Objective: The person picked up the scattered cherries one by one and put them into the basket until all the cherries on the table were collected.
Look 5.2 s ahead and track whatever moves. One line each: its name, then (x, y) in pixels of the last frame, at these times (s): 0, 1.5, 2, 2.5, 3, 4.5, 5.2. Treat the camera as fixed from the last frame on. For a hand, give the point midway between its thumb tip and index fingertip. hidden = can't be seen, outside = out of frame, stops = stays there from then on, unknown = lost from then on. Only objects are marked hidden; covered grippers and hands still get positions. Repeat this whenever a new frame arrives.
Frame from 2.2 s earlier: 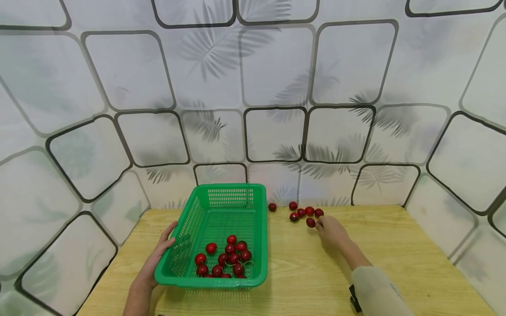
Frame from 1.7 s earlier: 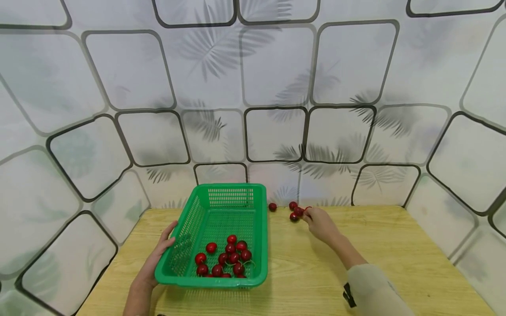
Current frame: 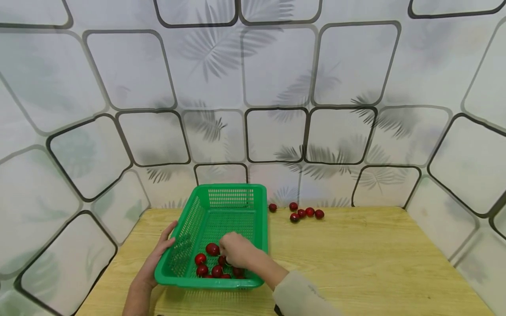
right hand: (228, 250) (224, 251) (223, 250) (223, 249) (223, 248) (279, 223) (277, 225)

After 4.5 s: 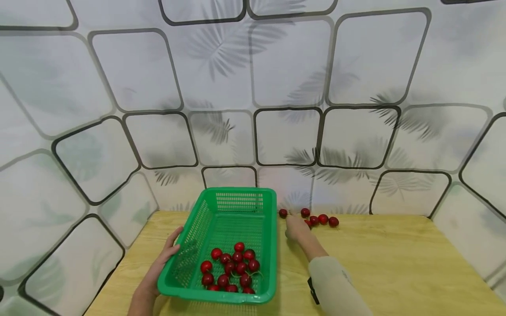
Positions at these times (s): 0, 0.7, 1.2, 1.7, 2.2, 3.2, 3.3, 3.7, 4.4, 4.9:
red cherry: (283, 213) (281, 217) (281, 224) (283, 231) (289, 247) (294, 253) (294, 253) (294, 253) (292, 229) (261, 240)
right hand: (289, 229) (287, 232) (289, 237) (293, 240) (299, 239) (307, 251) (308, 251) (311, 251) (308, 224) (278, 231)

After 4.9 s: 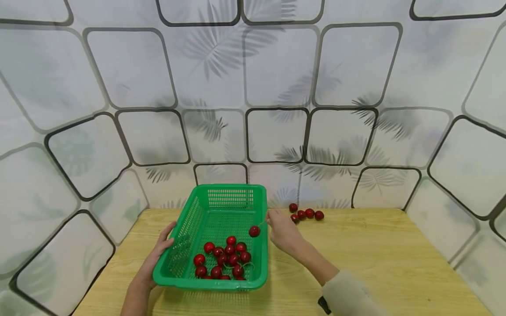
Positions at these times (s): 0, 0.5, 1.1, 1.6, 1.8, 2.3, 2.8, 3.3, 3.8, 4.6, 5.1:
red cherry: (254, 231) (232, 261) (227, 268) stops
right hand: (269, 223) (244, 248) (237, 257) (238, 260) (239, 263) (240, 265) (238, 262) (227, 249) (250, 221) (321, 212) (321, 218)

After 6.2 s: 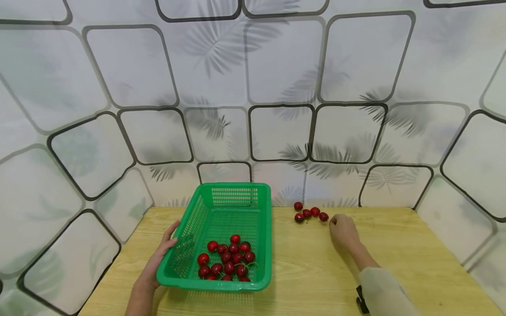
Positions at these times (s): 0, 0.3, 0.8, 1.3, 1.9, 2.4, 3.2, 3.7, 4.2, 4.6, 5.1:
red cherry: (323, 217) (317, 210) (283, 210) (248, 222) (221, 257) (214, 258) stops
right hand: (331, 224) (324, 217) (291, 217) (258, 227) (234, 253) (224, 259) (295, 211) (304, 225) (305, 225) (295, 219) (291, 224)

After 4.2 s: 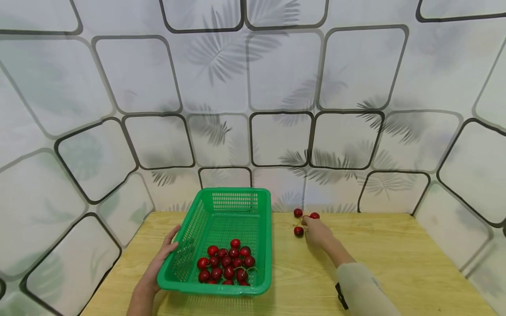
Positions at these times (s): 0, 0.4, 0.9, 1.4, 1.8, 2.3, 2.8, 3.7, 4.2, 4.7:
red cherry: (298, 231) (296, 231) (294, 224) (292, 218) (274, 210) (250, 239) (252, 242) (255, 248) stops
right hand: (305, 230) (295, 223) (291, 228) (291, 216) (272, 201) (247, 232) (253, 244) (292, 226) (297, 233) (308, 233)

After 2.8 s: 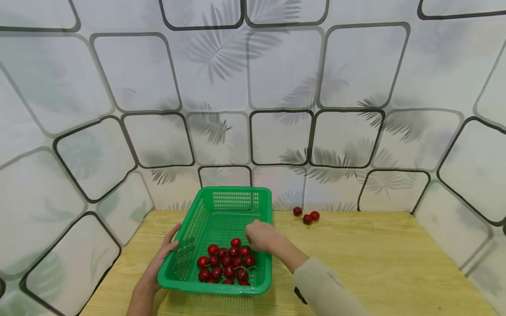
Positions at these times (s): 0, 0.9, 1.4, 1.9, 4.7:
red cherry: (308, 219) (308, 219) (308, 219) (306, 217) (246, 241)
right hand: (253, 242) (292, 225) (297, 231) (308, 232) (318, 229)

